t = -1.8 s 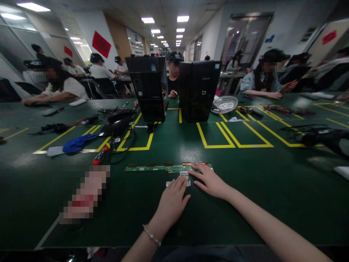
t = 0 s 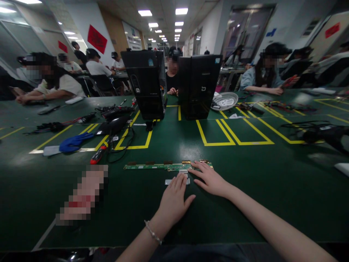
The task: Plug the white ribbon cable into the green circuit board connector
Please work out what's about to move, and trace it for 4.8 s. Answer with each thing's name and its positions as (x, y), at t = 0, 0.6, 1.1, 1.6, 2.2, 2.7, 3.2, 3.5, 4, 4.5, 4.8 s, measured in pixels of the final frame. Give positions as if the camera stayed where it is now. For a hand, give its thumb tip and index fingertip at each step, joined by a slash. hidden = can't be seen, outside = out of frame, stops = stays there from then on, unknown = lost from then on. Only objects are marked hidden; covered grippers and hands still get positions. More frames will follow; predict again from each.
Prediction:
long green circuit board: (168, 167) (168, 167) (169, 168) (169, 169) (168, 167) (171, 168) (210, 172) (243, 175) (277, 170) (308, 165) (313, 162)
white ribbon cable: (169, 183) (169, 182) (169, 184) (168, 182) (172, 192) (173, 192) (206, 190) (229, 183) (256, 168) (282, 160) (287, 158)
left hand: (193, 195)/(187, 177) (191, 188)/(188, 175) (191, 188)/(187, 175) (189, 183)/(188, 173) (146, 193)/(153, 183) (150, 193)/(154, 184) stops
right hand: (195, 181)/(188, 170) (195, 180)/(188, 168) (195, 181)/(188, 169) (195, 181)/(188, 170) (190, 188)/(181, 175) (191, 193)/(184, 176) (227, 202)/(221, 183) (250, 200)/(248, 183) (275, 185)/(277, 175) (298, 171)/(303, 171) (303, 168)/(308, 170)

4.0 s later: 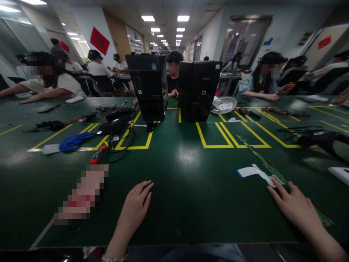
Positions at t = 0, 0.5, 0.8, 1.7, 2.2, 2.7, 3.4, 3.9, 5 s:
long green circuit board: (273, 170) (301, 166) (306, 164) (303, 164) (302, 163) (303, 167) (303, 167) (303, 167) (311, 171)
white ribbon cable: (254, 171) (278, 163) (283, 161) (283, 162) (282, 163) (278, 170) (271, 183) (197, 189) (173, 201)
right hand: (272, 188)/(274, 178) (294, 174)/(299, 174) (298, 171)/(303, 173) (299, 174)/(306, 176) (299, 175)/(303, 174) unknown

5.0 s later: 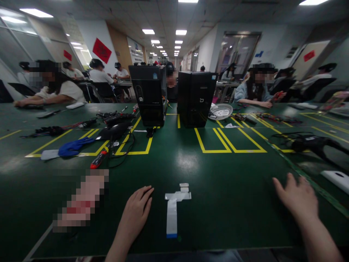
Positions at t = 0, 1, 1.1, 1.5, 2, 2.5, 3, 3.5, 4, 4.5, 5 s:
long green circuit board: (302, 174) hidden hidden hidden hidden (242, 180) (208, 172) (175, 173) (167, 178) (169, 176) (170, 176)
white ribbon cable: (173, 206) (173, 206) (173, 206) (173, 206) (173, 206) (173, 206) (173, 206) (173, 206) (173, 206) (173, 206) (184, 195)
left hand: (150, 198)/(153, 189) (150, 198)/(153, 189) (150, 198)/(154, 188) (150, 199)/(154, 189) (150, 198)/(154, 189) (150, 198)/(154, 189) (150, 198)/(154, 188) (150, 198)/(154, 189) (150, 198)/(154, 189) (150, 198)/(154, 188) (181, 205)/(185, 193)

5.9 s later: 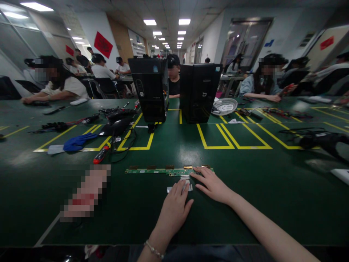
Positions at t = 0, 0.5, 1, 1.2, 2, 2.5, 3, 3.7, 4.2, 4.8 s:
long green circuit board: (170, 172) (170, 172) (170, 171) (170, 171) (170, 172) (170, 172) (170, 172) (192, 172) (256, 174) (293, 167)
white ribbon cable: (170, 190) (169, 189) (188, 186) (188, 186) (188, 187) (174, 197) (174, 197) (192, 196) (241, 179) (274, 165)
left hand: (191, 198)/(190, 184) (189, 199)/(190, 184) (187, 197)/(190, 184) (187, 199)/(190, 183) (190, 197)/(191, 183) (156, 187)/(160, 177) (151, 193)/(154, 183) stops
right hand: (196, 185)/(190, 174) (196, 186)/(190, 174) (196, 187)/(190, 175) (197, 187)/(190, 175) (197, 187)/(190, 174) (197, 186)/(190, 174) (191, 194)/(183, 181) (212, 198)/(204, 183) (261, 196)/(262, 184) (291, 178)/(297, 175)

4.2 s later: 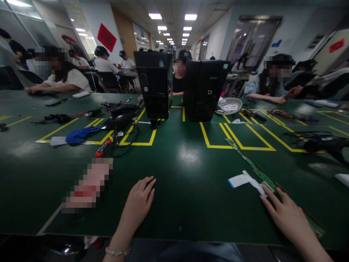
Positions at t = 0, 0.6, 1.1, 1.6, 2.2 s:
long green circuit board: (262, 175) (298, 170) (301, 170) (303, 172) (303, 172)
white ribbon cable: (244, 180) (278, 167) (279, 167) (279, 175) (278, 185)
right hand: (263, 197)/(264, 185) (294, 181)/(300, 178) (296, 181)/(300, 178) unknown

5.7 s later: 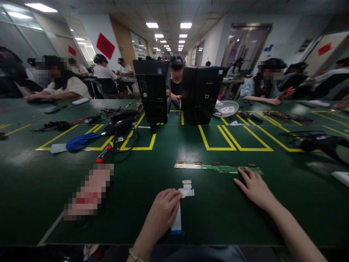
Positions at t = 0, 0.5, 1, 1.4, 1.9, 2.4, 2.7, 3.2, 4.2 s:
long green circuit board: (219, 169) (177, 175) (177, 175) (175, 174) stops
white ribbon cable: (182, 195) (182, 195) (183, 195) (191, 192) (176, 191) stops
left hand: (177, 203)/(184, 195) (177, 202)/(185, 195) (178, 203)/(185, 195) (190, 203)/(193, 189) (196, 203)/(197, 188) (201, 203)/(197, 186) stops
right hand: (235, 179)/(239, 169) (197, 189)/(200, 171) (209, 188)/(200, 178) (203, 190)/(196, 177) stops

